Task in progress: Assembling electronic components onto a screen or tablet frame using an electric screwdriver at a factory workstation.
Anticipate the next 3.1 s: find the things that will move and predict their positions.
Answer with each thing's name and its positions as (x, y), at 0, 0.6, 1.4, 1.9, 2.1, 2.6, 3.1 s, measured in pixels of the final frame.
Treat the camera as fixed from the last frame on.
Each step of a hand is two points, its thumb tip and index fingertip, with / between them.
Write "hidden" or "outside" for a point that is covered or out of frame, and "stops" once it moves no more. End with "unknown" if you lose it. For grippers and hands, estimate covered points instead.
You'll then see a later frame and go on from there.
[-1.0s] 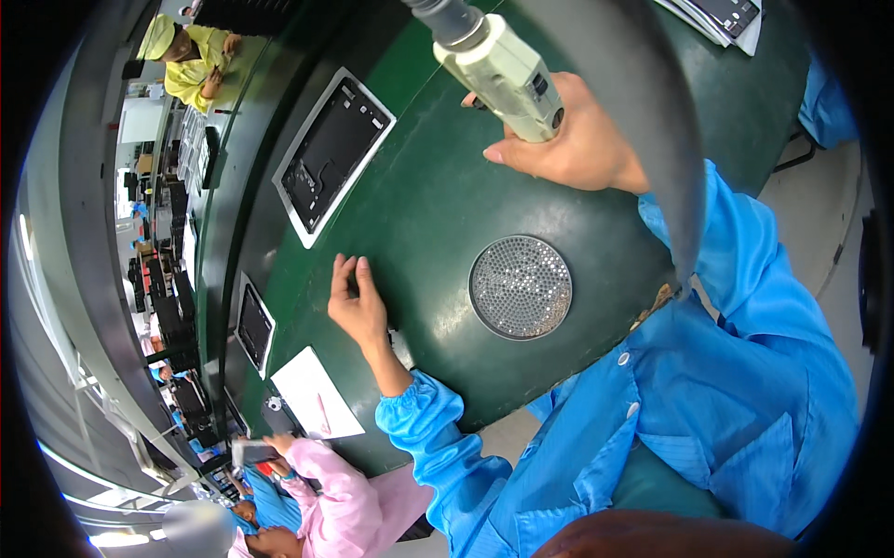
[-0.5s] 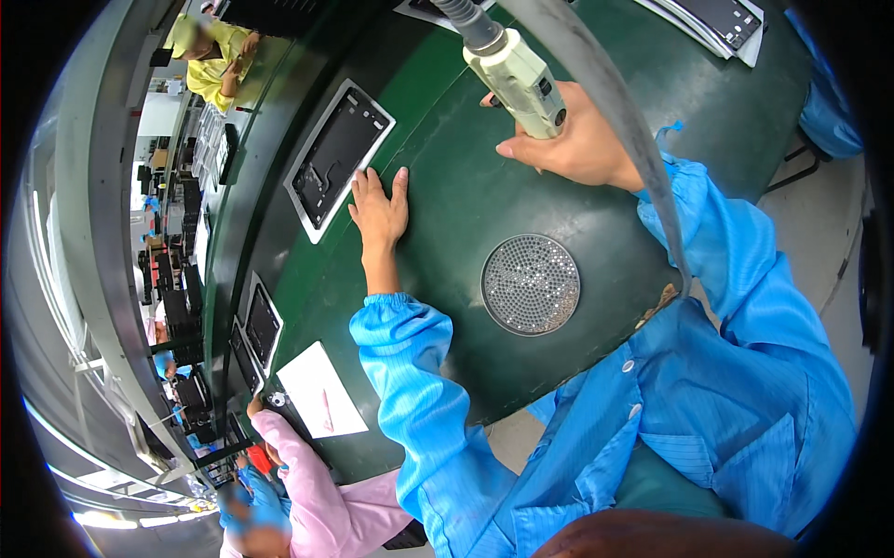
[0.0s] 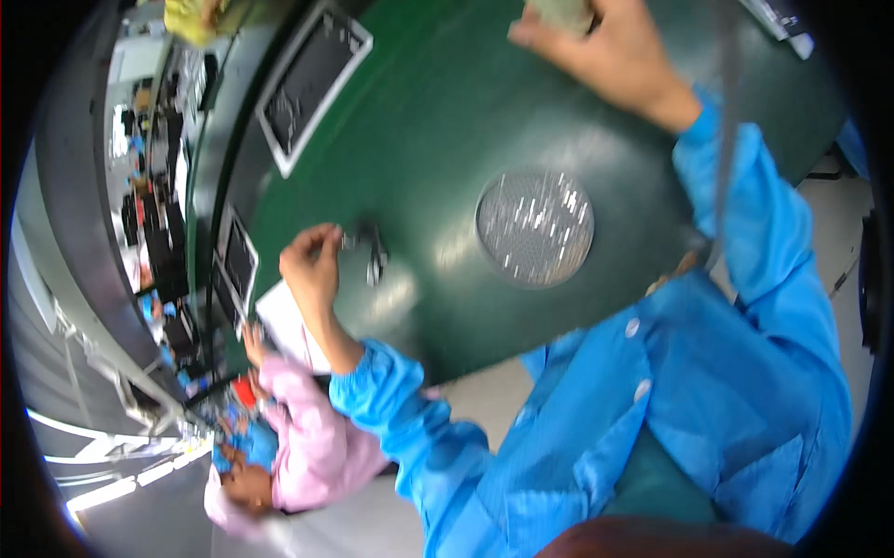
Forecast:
cream electric screwdriver: (562, 11) (535, 25) outside outside outside outside hidden
thin black cable strip: (349, 240) (353, 264) (468, 178) (495, 166) (507, 160) hidden hidden
black screen frame on white sheet: outside outside outside outside outside outside (433, 76)
left hand: (341, 242)/(334, 237) (377, 260)/(376, 266) (479, 162)/(486, 189) (357, 121)/(395, 143) (422, 46)/(411, 44) outside (423, 172)/(417, 151)
right hand: (523, 37)/(526, 1) (525, 36)/outside (509, 205)/(503, 171) (531, 205)/(533, 186) (534, 213)/(554, 193) (537, 154)/(533, 129) (522, 132)/(521, 123)

